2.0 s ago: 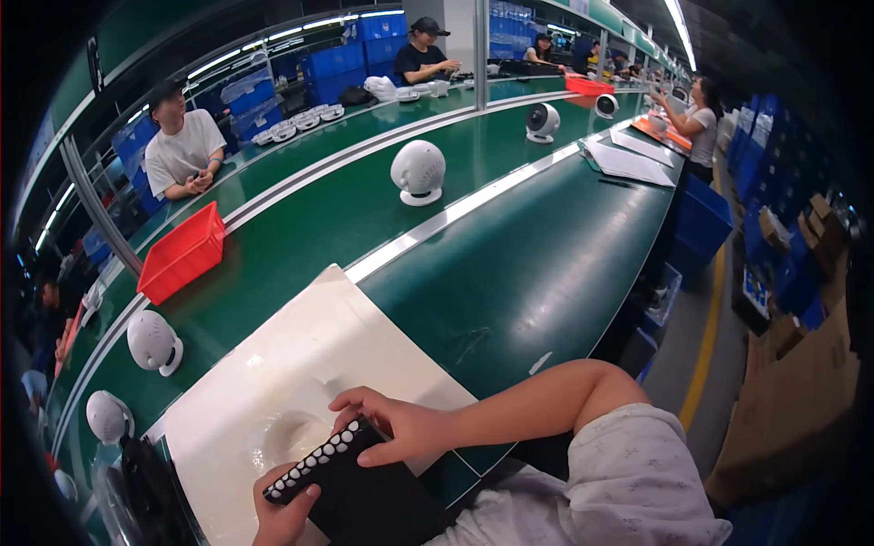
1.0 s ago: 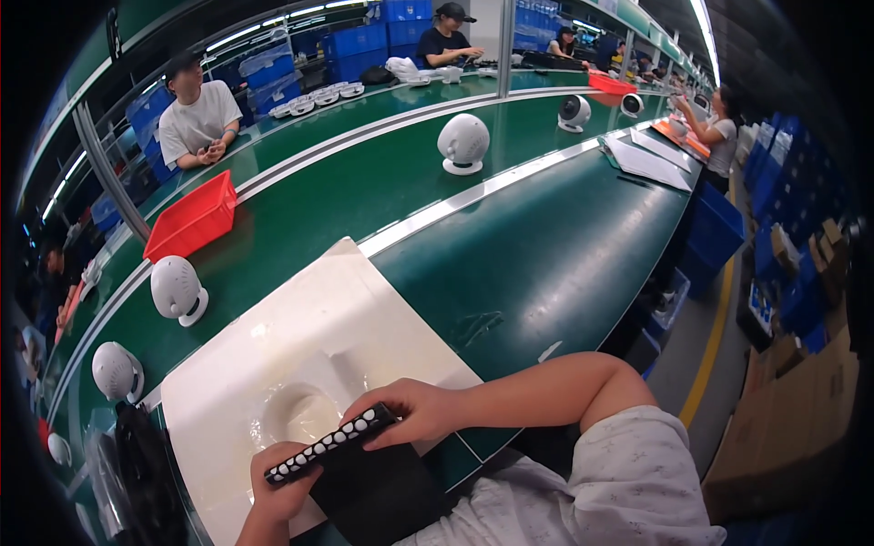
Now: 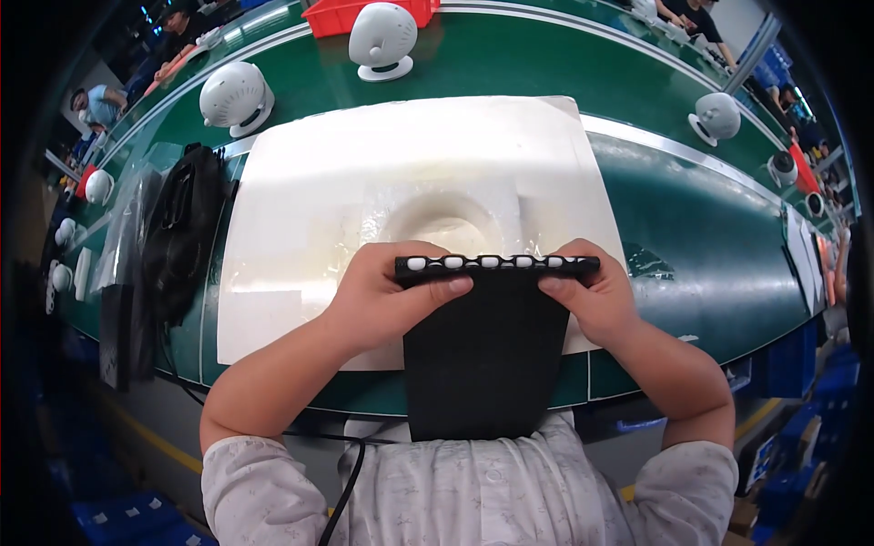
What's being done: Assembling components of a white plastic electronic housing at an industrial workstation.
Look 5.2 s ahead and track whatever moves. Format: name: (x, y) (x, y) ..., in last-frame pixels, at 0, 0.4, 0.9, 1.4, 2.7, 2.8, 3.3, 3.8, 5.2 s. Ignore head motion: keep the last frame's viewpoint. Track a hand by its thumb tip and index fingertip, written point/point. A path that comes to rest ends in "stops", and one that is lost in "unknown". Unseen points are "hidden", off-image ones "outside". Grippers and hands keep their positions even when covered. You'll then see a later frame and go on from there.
black sheet of adhesive pads: (489, 334) (486, 329) (448, 342) (431, 337) (362, 345) (358, 340) (373, 330) (381, 320) (398, 312)
white round plastic housing: (382, 41) (382, 41) (382, 41) (437, 33) (393, 207) stops
small black rubber pad: hidden hidden hidden hidden hidden hidden (484, 313) (516, 251) (489, 25)
left hand: (457, 290)/(455, 280) (464, 286)/(454, 285) (420, 322)/(423, 305) (406, 325)/(418, 304) (337, 333)/(327, 320) (340, 334)/(330, 320) (352, 326)/(347, 309) (366, 322)/(351, 308) (376, 312)/(383, 294)
right hand: (541, 283)/(548, 273) (542, 277)/(546, 276) (529, 178)/(505, 152) (417, 88)/(430, 66) (471, 304)/(470, 271) (456, 314)/(456, 301) (449, 321)/(457, 298) (474, 292)/(477, 263) (436, 166)/(416, 43)

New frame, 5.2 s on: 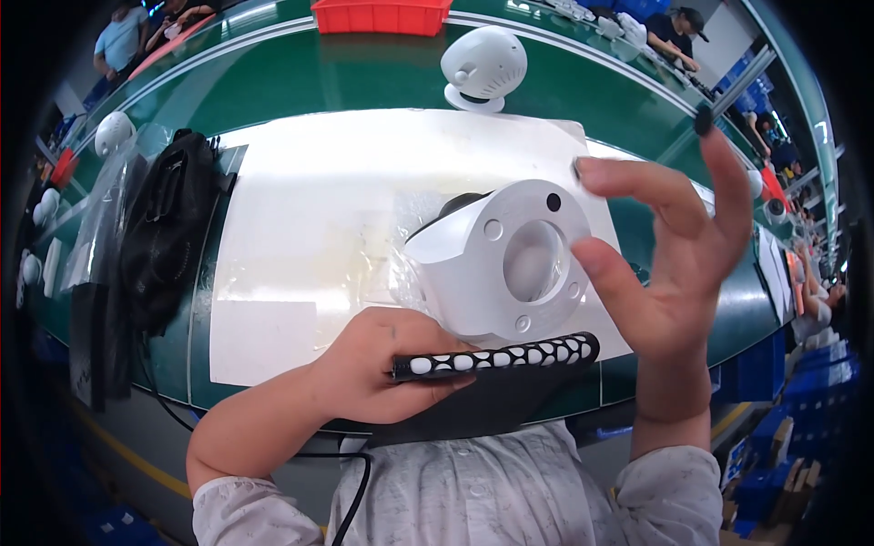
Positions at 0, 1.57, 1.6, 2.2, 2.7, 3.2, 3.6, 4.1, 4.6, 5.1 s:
black sheet of adhesive pads: (485, 385) (443, 376) (442, 374) (432, 371) (420, 379) (419, 375) (411, 373) (410, 364) (395, 347) (381, 351)
white round plastic housing: (497, 259) (497, 259) (497, 259) (497, 259) (497, 259) (497, 259) (497, 259) (503, 106) (556, 91) (556, 91)
white round plastic housing: (483, 68) (483, 68) (483, 68) (483, 68) (483, 68) (483, 68) (483, 68) (483, 68) (483, 68) (629, 88)
small black rubber pad: (553, 202) (553, 202) (553, 202) (553, 202) (553, 202) (553, 202) (553, 202) (523, 63) hidden hidden
small black rubber pad: (576, 171) (424, 222) (424, 222) (424, 222) (424, 222) (424, 222) (424, 222) (473, 80) hidden hidden
small black rubber pad: (703, 120) (532, 284) (527, 284) (520, 276) (520, 276) (520, 276) (520, 276) (550, 132) hidden hidden
small black rubber pad: hidden hidden hidden hidden hidden (463, 306) (458, 309) (504, 150) hidden hidden
left hand: (455, 382)/(467, 364) (410, 357)/(419, 342) (408, 358)/(418, 342) (407, 358)/(405, 347) (404, 364)/(390, 355) (407, 355)/(393, 343) (404, 353)/(394, 343) (382, 355)/(376, 344) (343, 345)/(334, 338) (344, 344)/(331, 337)
right hand: (585, 240)/(661, 113) (546, 289)/(546, 279) (542, 290)/(542, 280) (524, 333)/(537, 284) (481, 361)/(494, 347) (472, 314)/(490, 304) (477, 343)/(487, 317) (537, 113)/(527, 108) (519, 123)/(536, 122) (600, 122)/(611, 118)

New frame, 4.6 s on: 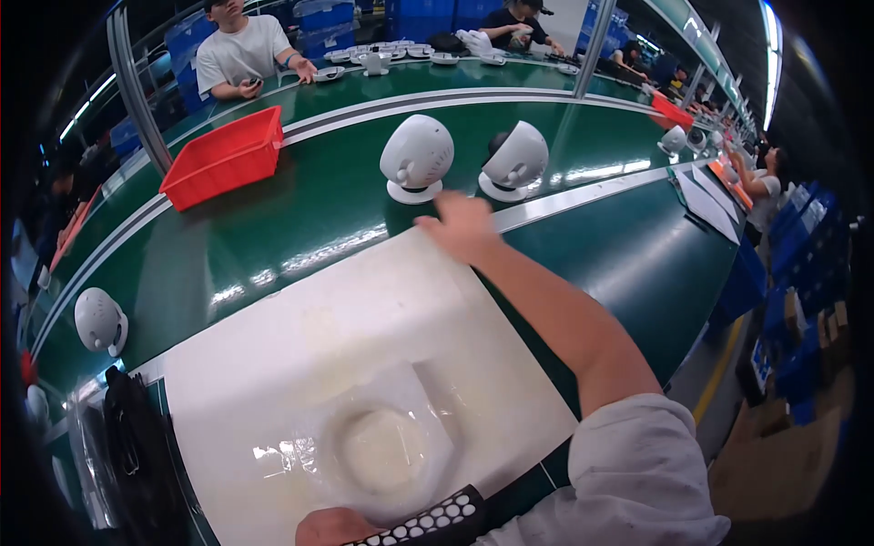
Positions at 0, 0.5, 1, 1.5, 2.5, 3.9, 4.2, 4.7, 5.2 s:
black sheet of adhesive pads: (430, 526) (418, 530) (445, 545) (442, 540) (437, 539) (443, 539) (437, 537) (433, 539) (420, 537)
white round plastic housing: (513, 160) (530, 178) (386, 457) (380, 464) stops
small black rubber pad: hidden hidden hidden hidden (496, 534) (376, 419) stops
small black rubber pad: hidden hidden hidden hidden hidden (359, 372) (368, 450) (348, 450) (348, 450)
small black rubber pad: hidden hidden hidden hidden (549, 540) (374, 362) (304, 396) (433, 482) (428, 490)
left hand: (384, 544)/(374, 544) (383, 540)/(371, 541) outside outside/(404, 529) (406, 539)/(393, 542) (412, 545)/(396, 545) (411, 540)/(390, 540) (406, 536)/(396, 532) (400, 535)/(391, 525)
right hand: (433, 218)/(448, 206) (521, 192)/(529, 179) (425, 419)/(409, 393) (478, 516)/(481, 493) (492, 527)/(499, 545) (404, 467)/(327, 455) (371, 478)/(305, 422) (430, 508)/(424, 481) (459, 517)/(449, 493)

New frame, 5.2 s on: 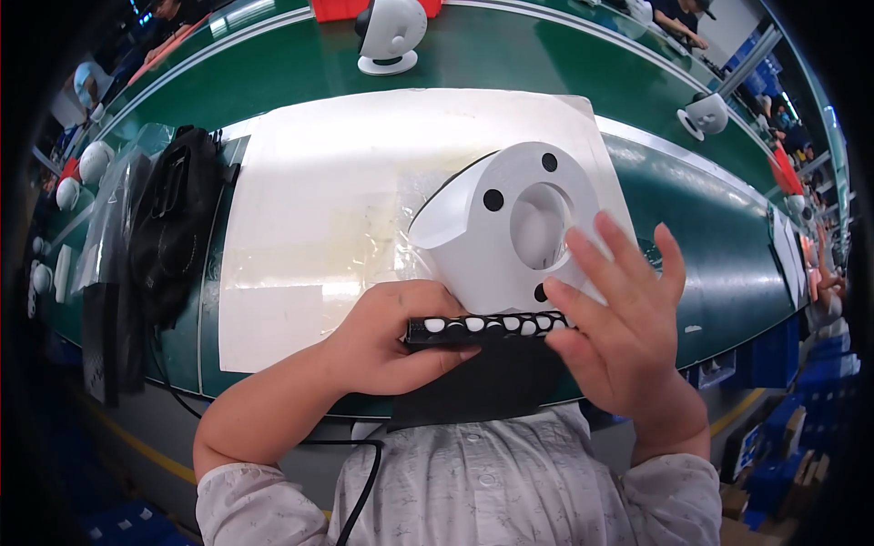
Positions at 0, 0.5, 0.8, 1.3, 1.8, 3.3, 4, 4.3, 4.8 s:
black sheet of adhesive pads: (485, 362) (461, 373) (496, 360) (497, 357) (465, 363) (449, 361) (418, 337) (408, 332) (400, 329)
white round plastic housing: (505, 229) (505, 229) (505, 229) (505, 229) (614, 67) (645, 77) stops
white round plastic housing: (392, 34) (392, 34) (392, 34) (392, 34) (392, 34) (471, 191) (452, 196) stops
small black rubber pad: hidden (495, 383) (579, 251) (579, 249) hidden hidden hidden hidden hidden
left hand: (461, 352)/(460, 332) (466, 365)/(461, 346) (458, 353)/(453, 340) (458, 350)/(456, 334) (413, 359)/(402, 320) (408, 345)/(401, 329) (410, 329)/(390, 319) (413, 330)/(390, 325) (404, 327)/(396, 315)
right hand: (559, 331)/(562, 294) (519, 368)/(536, 370) (584, 259)/(586, 243) (607, 242)/(596, 196) (598, 98)/(597, 89) (516, 140)/(503, 147) (473, 322)/(472, 302) (458, 344)/(451, 344) (417, 356)/(395, 353)

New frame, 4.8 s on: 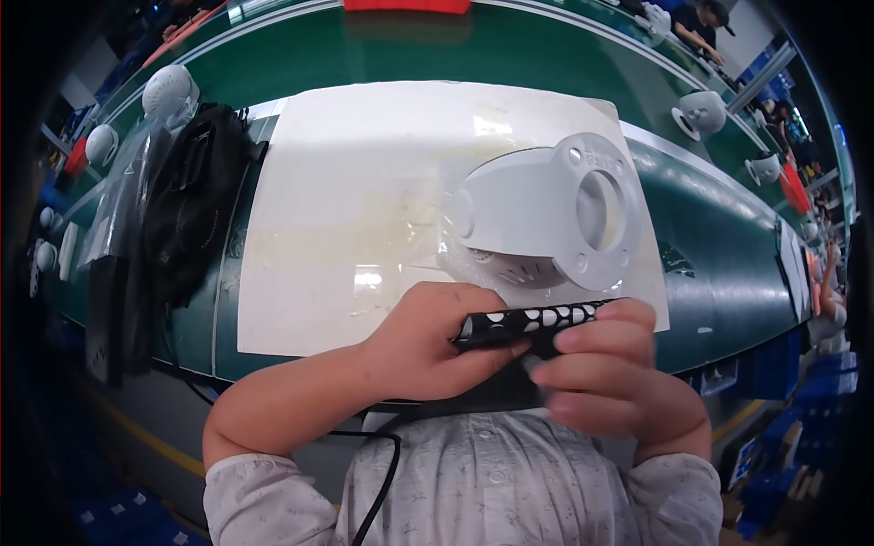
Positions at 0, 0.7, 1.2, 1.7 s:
black sheet of adhesive pads: (505, 352) (551, 349) (555, 338) (555, 333)
small black rubber pad: hidden (628, 150) (607, 143) hidden
small black rubber pad: hidden (691, 62) (635, 133) (575, 79)
left hand: (509, 350)/(501, 337) (509, 348)/(525, 326) (493, 336)/(519, 307) (497, 329)/(521, 302)
right hand: (542, 385)/(543, 390) (641, 166)/(696, 74) (635, 224)/(653, 132) (586, 166)/(584, 84)

